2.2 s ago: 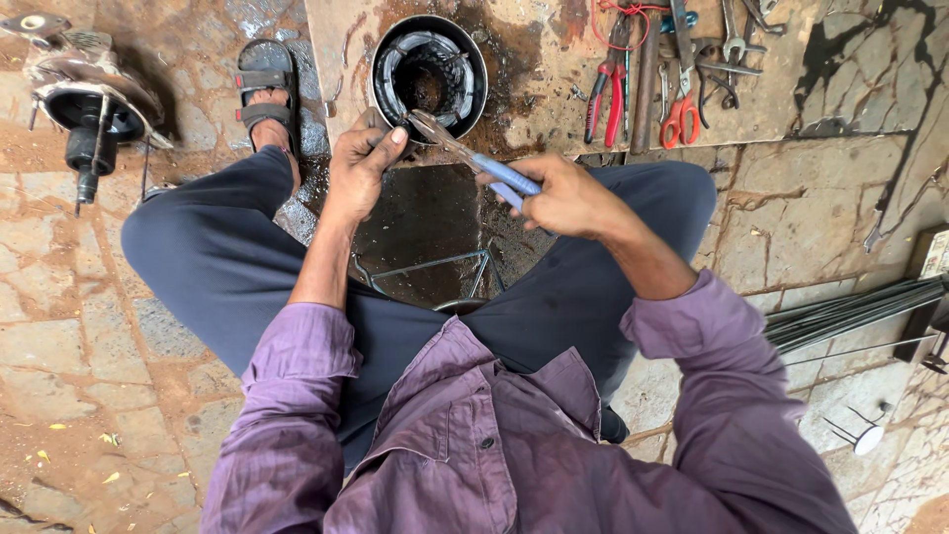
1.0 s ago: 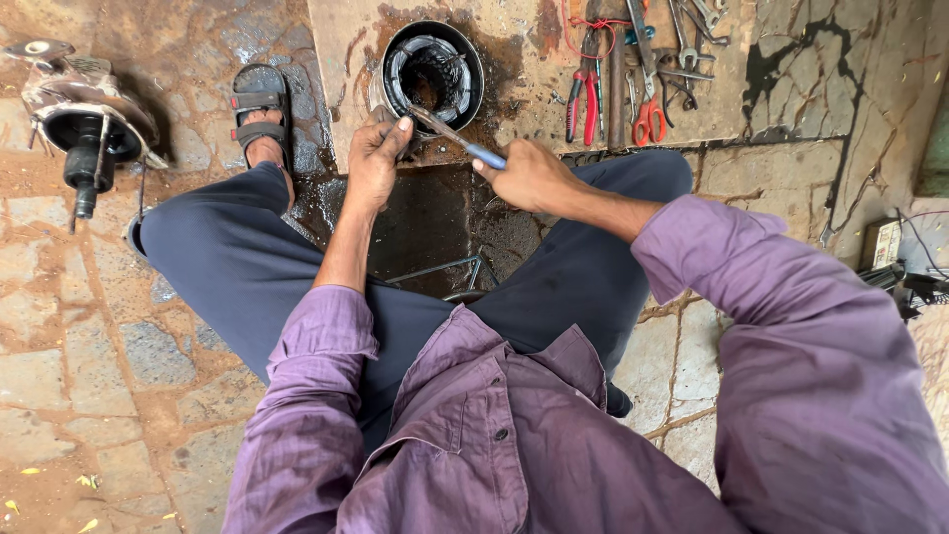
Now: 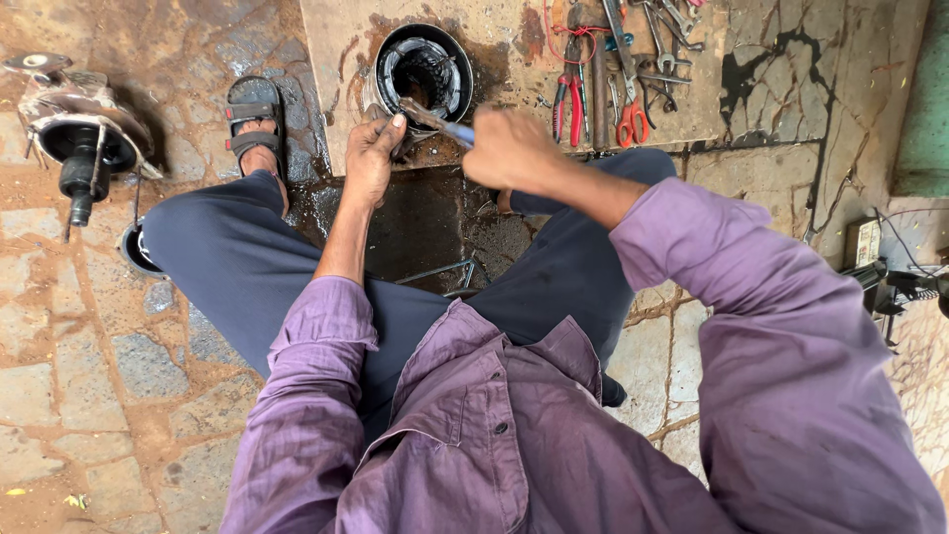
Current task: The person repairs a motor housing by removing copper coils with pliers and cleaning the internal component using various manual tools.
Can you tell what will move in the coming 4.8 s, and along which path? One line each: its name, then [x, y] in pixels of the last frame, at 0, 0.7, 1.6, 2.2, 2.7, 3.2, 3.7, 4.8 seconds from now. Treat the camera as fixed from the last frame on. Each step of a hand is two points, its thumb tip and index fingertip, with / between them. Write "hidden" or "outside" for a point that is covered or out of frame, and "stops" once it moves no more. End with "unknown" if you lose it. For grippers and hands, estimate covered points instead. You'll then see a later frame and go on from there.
blue-handled pliers: [452, 131] [463, 142] [450, 161] [458, 157] [450, 147] [461, 154] [482, 144] [557, 38]
right hand: [491, 156]/[495, 142] [456, 172]/[504, 188] [457, 187]/[484, 189] [465, 185]/[485, 187] [464, 176]/[492, 180] [490, 189]/[500, 188] [529, 184]/[528, 166] [540, 68]/[546, 60]

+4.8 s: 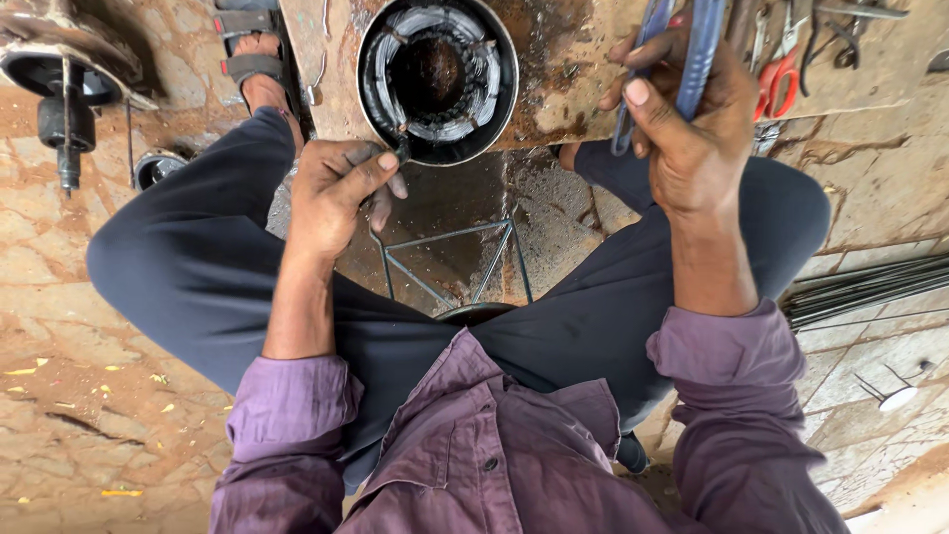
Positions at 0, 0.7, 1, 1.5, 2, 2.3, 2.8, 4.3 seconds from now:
blue-handled pliers: [682, 22] hidden hidden hidden [638, 103] [573, 106] [591, 78] [476, 162]
cylindrical motor housing: [437, 80] [440, 161] [435, 168] [435, 158] [417, 106] stops
left hand: [390, 156]/[395, 188] [410, 99]/[391, 102] [406, 111]/[397, 108] [369, 99]/[371, 98] [298, 63]/[309, 86] [274, 64]/[302, 93] [360, 154]/[362, 183] [431, 155]/[425, 148]
right hand: [629, 84]/[646, 59] [441, 118]/[506, 111] [440, 123]/[494, 109] [528, 66]/[541, 88] [587, 85]/[643, 51] [549, 122]/[578, 55] [558, 108]/[582, 83] [518, 220]/[515, 173]

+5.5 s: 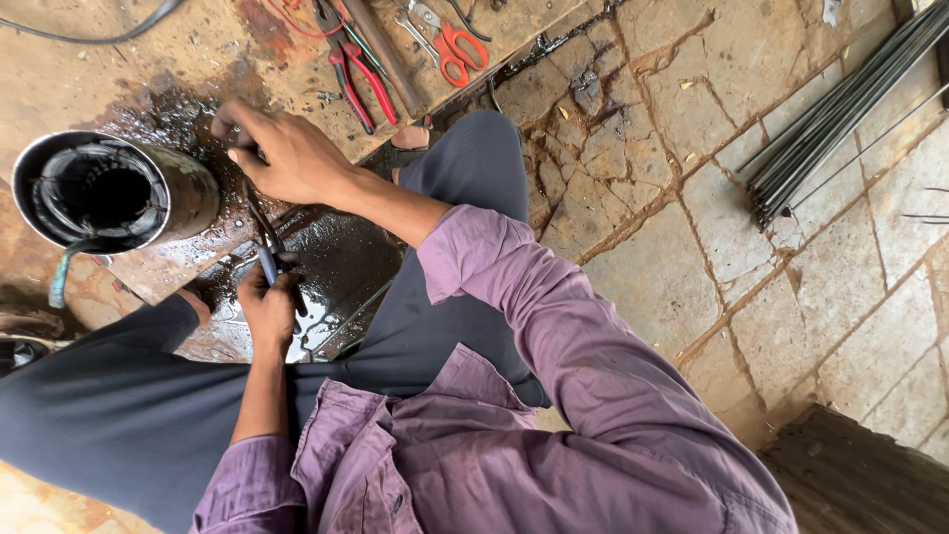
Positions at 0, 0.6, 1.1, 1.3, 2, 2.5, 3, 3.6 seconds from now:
blue-handled pliers: [268, 251] [271, 243] [278, 242] [282, 239] [289, 233] [287, 231] [282, 228] [282, 223]
left hand: [291, 275]/[293, 259] [293, 269]/[296, 253] [300, 266]/[303, 252] [303, 263]/[305, 251] [308, 259]/[310, 245] [306, 259]/[309, 245] [302, 252]/[306, 239] [300, 248]/[304, 234]
right hand: [237, 155]/[222, 125] [247, 156]/[229, 127] outside outside outside outside outside outside

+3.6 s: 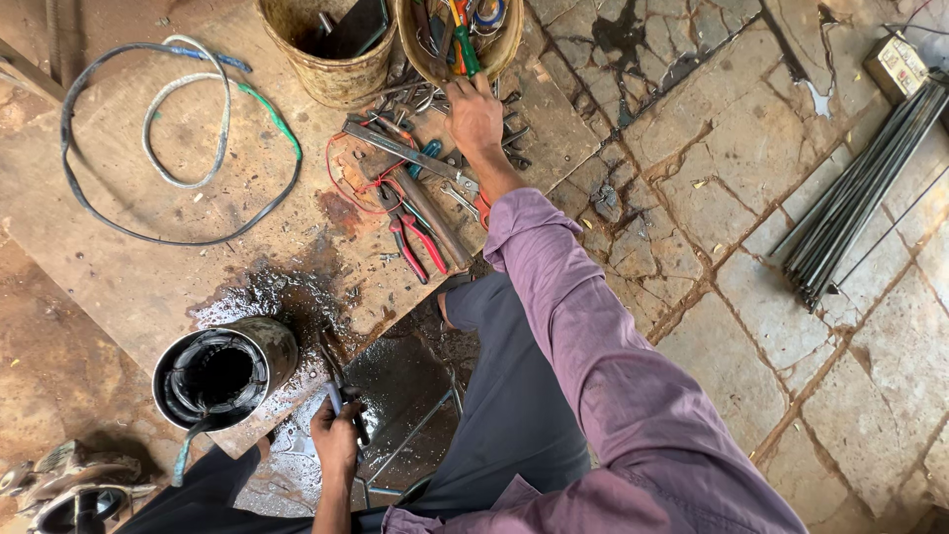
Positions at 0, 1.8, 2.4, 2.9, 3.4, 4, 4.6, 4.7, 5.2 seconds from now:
blue-handled pliers: [337, 386] [349, 381] [350, 373] [370, 371] stops
left hand: [353, 406]/[356, 392] [371, 404]/[373, 393] [370, 400]/[372, 393] [387, 398]/[386, 394] [384, 397]/[384, 390] [383, 401]/[387, 395] [385, 402]/[383, 394] [385, 402]/[385, 395] [378, 403]/[377, 392]
right hand: [456, 107]/[451, 91] [429, 112]/[449, 93] [334, 293]/[333, 286] [335, 272]/[331, 270] [336, 269]/[328, 266] [339, 262]/[334, 260] [379, 258]/[383, 242] [405, 243]/[409, 220] [412, 229]/[428, 220]

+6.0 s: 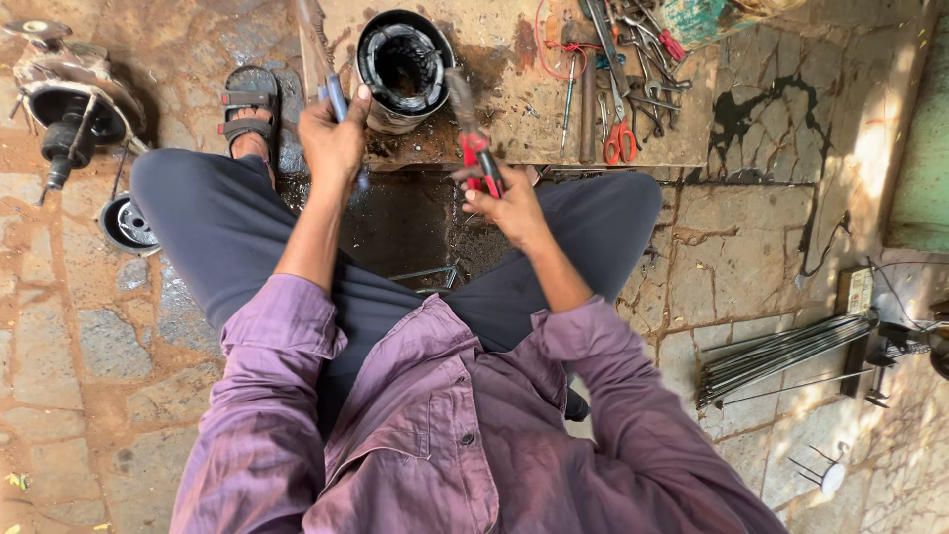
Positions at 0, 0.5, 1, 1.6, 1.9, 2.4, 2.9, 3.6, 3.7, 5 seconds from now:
blue-handled pliers: [331, 82] [334, 98] [336, 93] [334, 92] [334, 93] [337, 92] [339, 90] [329, 97] [326, 95] [537, 109]
red-handled pliers: [473, 141] [438, 93] [411, 85] [426, 105] [420, 93] [375, 82] [382, 93] [419, 133] [419, 134] [664, 96]
cylindrical motor housing: [403, 67] [403, 67] [397, 57] [402, 59] [399, 59] [397, 58] [399, 60] [417, 74] [416, 74] [397, 48]
left hand: [365, 94]/[353, 119] [370, 107]/[366, 99] [370, 104]/[367, 95] [368, 102]/[367, 96] [369, 104]/[367, 93] [371, 103]/[369, 93] [370, 102]/[370, 90] [363, 97]/[365, 101] [362, 97]/[364, 104] [549, 139]/[529, 135]
right hand: [470, 193]/[466, 165] [495, 133]/[472, 110] [461, 108]/[473, 94] [485, 140]/[480, 144] [485, 120]/[458, 118] [453, 114]/[455, 82] [450, 114]/[456, 112] [456, 192]/[445, 183] [454, 192]/[444, 185] [640, 114]/[640, 115]

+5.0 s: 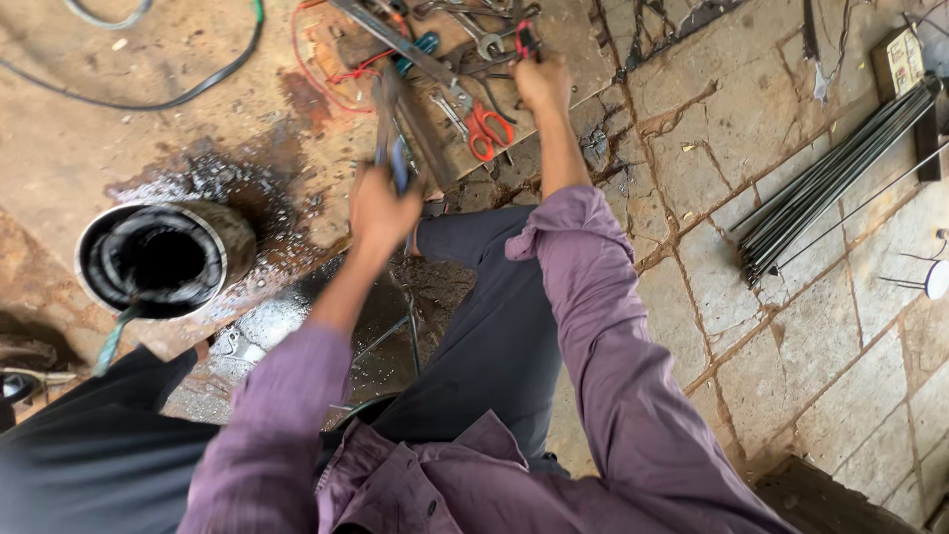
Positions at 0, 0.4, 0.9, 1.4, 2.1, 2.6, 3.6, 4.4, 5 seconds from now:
blue-handled pliers: [391, 148] [439, 17] stops
red-handled pliers: [528, 42] [532, 34] [482, 21] stops
large metal snips: hidden hidden [516, 62] [538, 32] [377, 247] [285, 262] [280, 270] [276, 270] [270, 274]
cylindrical motor housing: [159, 261] [159, 261] [159, 261] [159, 261] [159, 261] [159, 261] [203, 219] stops
left hand: [420, 180]/[399, 183] [445, 87]/[428, 67] [270, 307]/[265, 297] [287, 303]/[285, 298] [338, 317]/[314, 289] [320, 322]/[296, 317] [172, 283]/[175, 275] [182, 278]/[201, 285] [171, 280]/[186, 269]
right hand: [517, 63]/[520, 59] [520, 63]/[529, 52] [516, 73]/[517, 43] [533, 43]/[554, 31] [382, 298]/[388, 287] [336, 323]/[350, 310] [391, 314]/[352, 317] [357, 297]/[334, 312] [303, 290]/[350, 309]

